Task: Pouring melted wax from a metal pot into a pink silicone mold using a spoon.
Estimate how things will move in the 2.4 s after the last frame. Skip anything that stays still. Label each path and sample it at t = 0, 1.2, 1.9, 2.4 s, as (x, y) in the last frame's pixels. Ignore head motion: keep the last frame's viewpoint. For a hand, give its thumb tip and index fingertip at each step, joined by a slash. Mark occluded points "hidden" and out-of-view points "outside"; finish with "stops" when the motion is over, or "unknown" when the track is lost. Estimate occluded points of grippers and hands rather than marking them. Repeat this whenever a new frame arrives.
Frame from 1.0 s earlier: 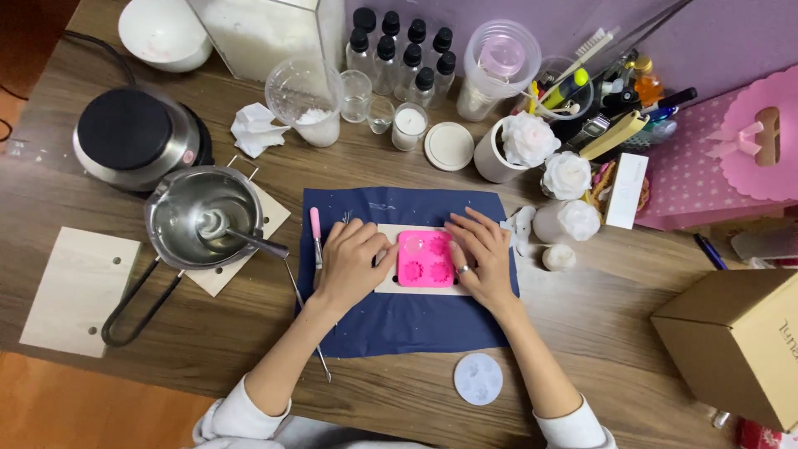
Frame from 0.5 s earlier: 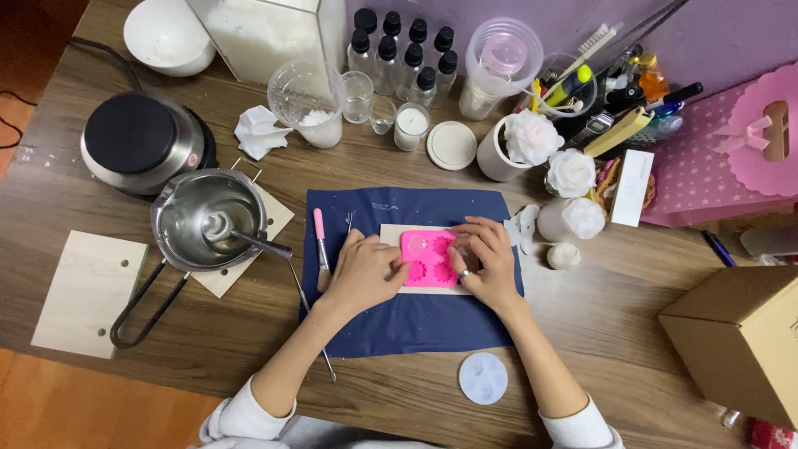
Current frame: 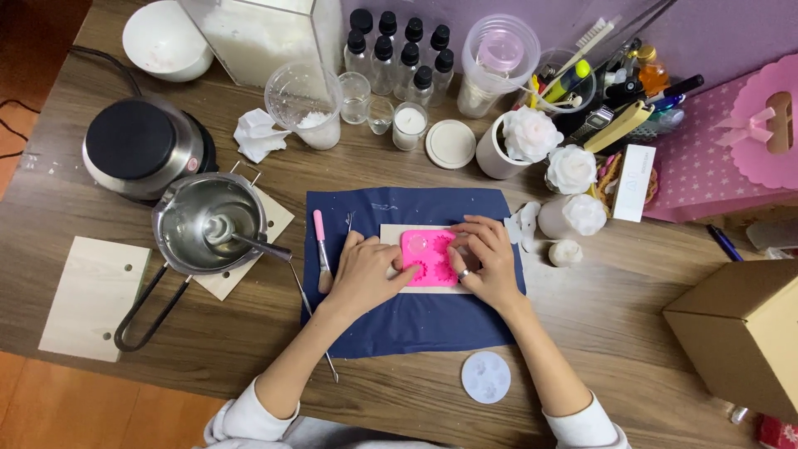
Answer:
left hand: (411, 268)/(397, 272) (412, 267)/(395, 274) (412, 268)/(396, 275) (408, 252)/(418, 226)
right hand: (447, 246)/(451, 248) (436, 264)/(444, 254) (442, 256)/(445, 255) (430, 279)/(429, 228)

